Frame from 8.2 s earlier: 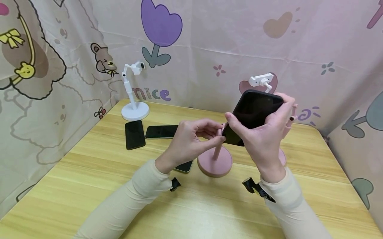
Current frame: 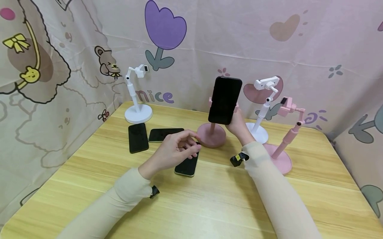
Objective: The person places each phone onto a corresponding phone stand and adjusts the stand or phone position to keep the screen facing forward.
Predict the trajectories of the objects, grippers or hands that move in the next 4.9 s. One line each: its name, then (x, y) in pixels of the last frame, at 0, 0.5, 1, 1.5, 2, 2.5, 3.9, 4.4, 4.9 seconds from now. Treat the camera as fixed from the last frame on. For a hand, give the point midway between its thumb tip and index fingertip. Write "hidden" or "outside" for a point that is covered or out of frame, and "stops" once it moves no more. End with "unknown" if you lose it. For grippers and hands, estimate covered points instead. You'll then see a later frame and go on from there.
left hand: (197, 146) (199, 148) (203, 155) (204, 158) (205, 159) (204, 158) (201, 154) stops

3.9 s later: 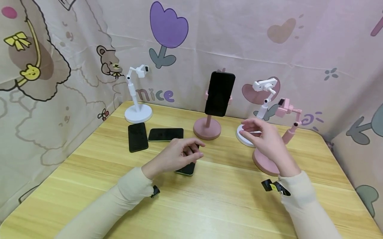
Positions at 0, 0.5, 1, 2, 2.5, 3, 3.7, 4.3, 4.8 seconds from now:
pink phone stand: (287, 137) (287, 137) (287, 137) (285, 139) (286, 140) (283, 140) (275, 142) (265, 142) (259, 142)
right hand: (238, 128) (257, 133) (282, 129) (285, 133) (285, 133) (283, 134) (274, 138) (265, 138) (258, 136)

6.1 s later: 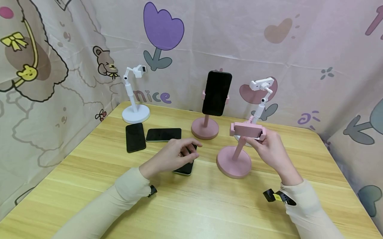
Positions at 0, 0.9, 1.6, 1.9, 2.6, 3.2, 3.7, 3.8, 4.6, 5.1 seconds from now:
left hand: (197, 153) (198, 153) (198, 154) (197, 153) (195, 152) (191, 151) (183, 153) (182, 153) (178, 158) (175, 158)
right hand: (242, 135) (240, 134) (239, 134) (239, 135) (247, 153) (233, 163) (217, 168) (212, 169) (191, 153) (185, 152)

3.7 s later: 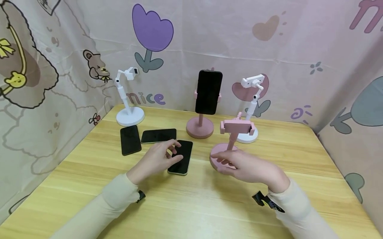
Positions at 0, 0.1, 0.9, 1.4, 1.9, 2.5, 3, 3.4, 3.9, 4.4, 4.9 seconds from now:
green-edged phone: (181, 157) (181, 157) (181, 157) (181, 157) (173, 157) (169, 160) (168, 162) stops
left hand: (177, 153) (176, 153) (173, 158) (170, 159) (169, 163) (168, 164) (169, 166) (168, 166) (168, 168) stops
right hand: (211, 166) (206, 168) (186, 152) (180, 152) (178, 154) (173, 158) (174, 160) (174, 160) (175, 161) (178, 163) (182, 165)

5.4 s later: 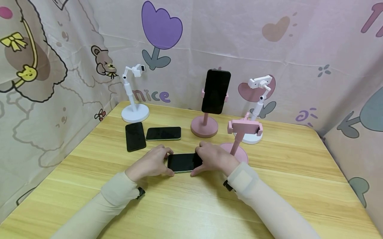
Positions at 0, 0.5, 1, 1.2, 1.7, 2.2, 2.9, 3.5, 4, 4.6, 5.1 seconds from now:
green-edged phone: (186, 163) (187, 164) (187, 164) (186, 164) (186, 165) (186, 164) (186, 164) (190, 163) (193, 161) (195, 157) (201, 150)
left hand: (169, 166) (168, 165) (167, 165) (168, 165) (167, 165) (167, 165) (168, 164) (172, 159) (176, 157) (180, 153) (181, 151)
right hand: (191, 167) (193, 171) (188, 172) (182, 170) (178, 168) (176, 166) (176, 166) (179, 162) (183, 160) (186, 155) (191, 149)

